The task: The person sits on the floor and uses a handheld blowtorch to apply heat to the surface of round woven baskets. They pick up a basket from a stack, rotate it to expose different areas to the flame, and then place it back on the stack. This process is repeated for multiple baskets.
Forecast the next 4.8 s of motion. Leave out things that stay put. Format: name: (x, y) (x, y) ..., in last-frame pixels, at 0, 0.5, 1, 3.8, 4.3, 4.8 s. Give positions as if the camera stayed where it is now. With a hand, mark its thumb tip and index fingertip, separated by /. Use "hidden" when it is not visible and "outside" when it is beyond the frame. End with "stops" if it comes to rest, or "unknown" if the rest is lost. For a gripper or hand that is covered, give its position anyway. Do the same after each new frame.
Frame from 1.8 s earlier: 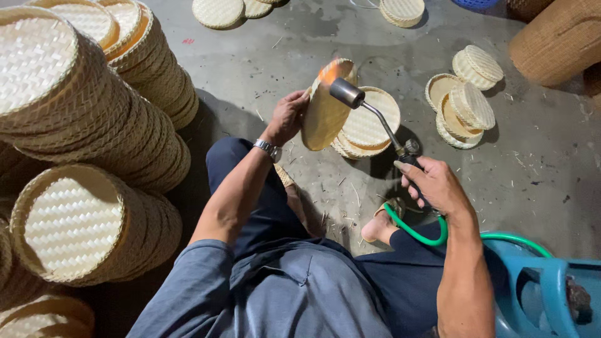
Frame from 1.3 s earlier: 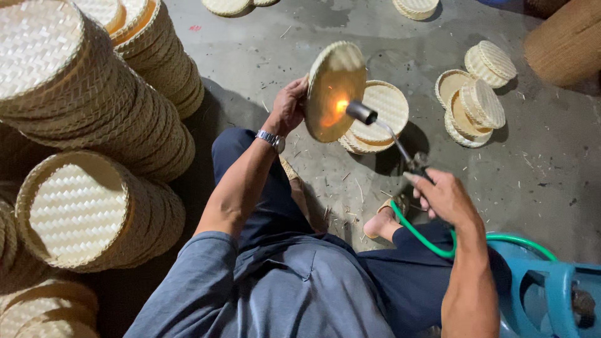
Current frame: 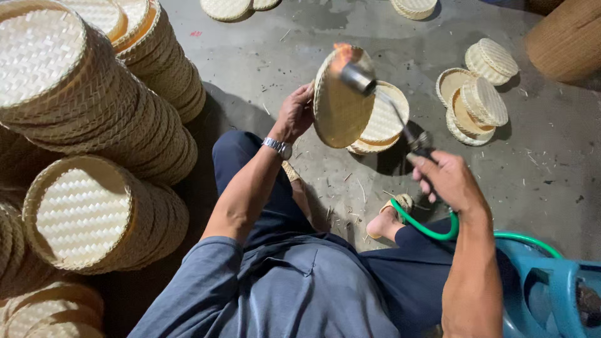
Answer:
blowtorch with green hose: (402, 122) (416, 136) (384, 143) hidden hidden (419, 108)
round woven basket: (343, 98) (329, 96) (313, 77) outside outside outside
left hand: (311, 87)/(320, 83) (297, 82)/(306, 79) (298, 72)/(304, 65) (109, 215)/(107, 199) (109, 212)/(100, 188) (124, 204)/(105, 180)
right hand: (416, 159)/(418, 175) (422, 164)/(424, 182) (403, 182)/(406, 196) unknown

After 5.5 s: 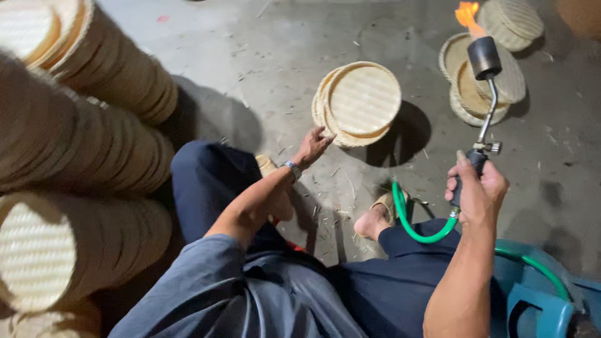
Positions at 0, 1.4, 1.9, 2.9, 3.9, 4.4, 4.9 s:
blowtorch with green hose: (487, 123) (496, 117) (416, 118) (453, 78) (414, 108) (443, 70) (446, 90)
round woven basket: (364, 99) (392, 51) (382, 3) (413, 28) (420, 15) (425, 35) (392, 32)
left hand: (333, 136)/(324, 127) (331, 108)/(327, 109) (315, 70)/(309, 74) (330, 83)/(325, 85) (336, 76)/(332, 76) (338, 86)/(335, 86) (330, 93)/(325, 94)
right hand: (460, 156)/(461, 166) (470, 156)/(470, 166) (424, 155)/(429, 164) (443, 119)/(448, 130) (431, 151)/(434, 164) (441, 123)/(444, 136) (433, 135)/(436, 146)

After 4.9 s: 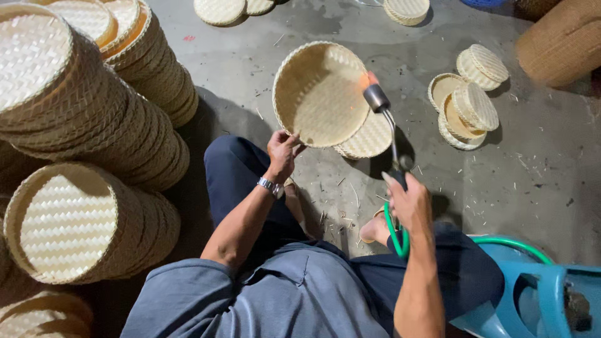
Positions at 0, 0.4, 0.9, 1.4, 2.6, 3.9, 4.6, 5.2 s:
blowtorch with green hose: (393, 139) (426, 123) (449, 131) (439, 141) (379, 158) (402, 137) (384, 148) (405, 147)
round woven basket: (321, 94) (342, 112) (373, 158) (350, 168) (311, 76) (324, 98) (337, 97) (331, 107)
left hand: (297, 133)/(293, 134) (315, 154)/(315, 151) (320, 138)/(307, 117) (317, 141)/(321, 139) (280, 108)/(279, 104) (286, 107)/(288, 103) (297, 100)/(300, 96) (306, 84)/(307, 79)
right hand: (384, 179)/(387, 189) (384, 160)/(391, 168) (413, 178)/(422, 178) (419, 180)/(417, 190) (379, 195)/(384, 198) (401, 171)/(407, 183) (382, 187)/(385, 201) (402, 188)/(402, 203)

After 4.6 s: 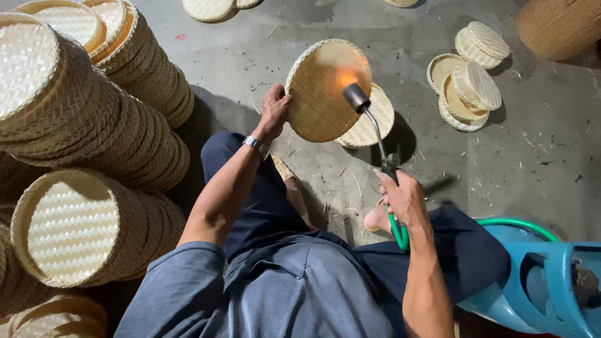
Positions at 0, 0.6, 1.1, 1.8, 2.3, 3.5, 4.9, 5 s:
blowtorch with green hose: (378, 137) (399, 134) (395, 153) (368, 142) (382, 137) (364, 143) (362, 162) (368, 160)
round woven basket: (328, 90) (322, 101) (311, 102) (305, 118) (313, 112) (324, 103) (302, 78) (298, 76)
left hand: (288, 97)/(291, 92) (295, 79)/(295, 74) (304, 77)/(318, 66) (292, 100)/(301, 100) (280, 100)/(289, 99) (284, 109)/(292, 102) (268, 95)/(272, 86) (263, 95)/(267, 85)
right hand: (380, 177)/(384, 191) (400, 176)/(401, 191) (402, 190)/(400, 202) (377, 177)/(381, 193) (386, 173)/(389, 188) (380, 180)/(383, 194) (381, 198)/(388, 212) (383, 197)/(390, 212)

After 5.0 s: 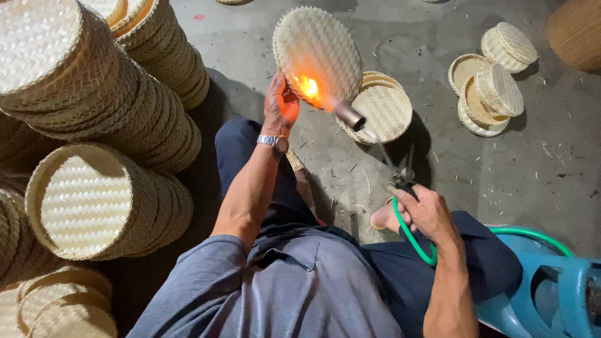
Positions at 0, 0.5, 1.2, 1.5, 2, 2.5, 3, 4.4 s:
blowtorch with green hose: (384, 152) (385, 153) (423, 137) (433, 140) (442, 123) (435, 138) (414, 112) hidden
round woven basket: (317, 59) (312, 56) (323, 48) (326, 53) (331, 83) (346, 76) (351, 84) (55, 111)
left hand: (280, 77)/(284, 66) (266, 75)/(272, 65) (262, 54)/(271, 44) (261, 41)/(271, 40) (284, 48)/(294, 49) (297, 55)/(306, 55) (315, 72)/(325, 68) (179, 141)/(170, 128)
right hand: (397, 191)/(402, 207) (400, 189)/(405, 207) (431, 182)/(432, 201) (439, 183)/(437, 198) (450, 165)/(449, 184) (437, 177)/(441, 197) (423, 153)/(428, 171) (402, 173)/(405, 183)

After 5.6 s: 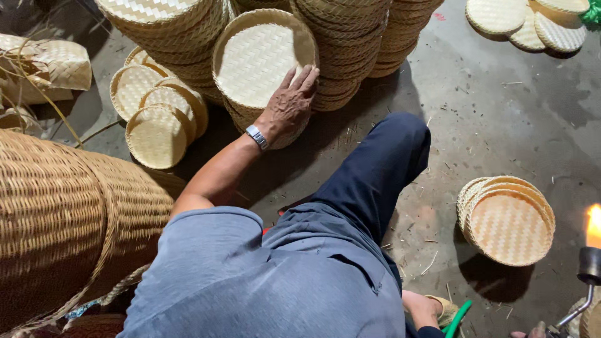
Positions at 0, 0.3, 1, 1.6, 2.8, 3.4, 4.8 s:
blowtorch with green hose: (584, 305) (591, 327) outside outside (531, 312) (505, 277) (529, 299)
round woven basket: (265, 60) (270, 59) (289, 91) stops
round woven basket: (510, 227) (510, 227) (510, 227) (438, 218) (485, 164) (514, 157) (511, 182)
left hand: (309, 109)/(314, 82) (311, 107)/(323, 82) (398, 205)/(397, 200) (408, 229)/(406, 230) (432, 176)/(429, 172) (455, 175)/(454, 172) (452, 185)/(450, 182)
right hand: (429, 300)/(426, 310) (484, 333)/outside outside outside (479, 322)/(470, 330) (471, 301)/(470, 312) (496, 315)/(487, 323)

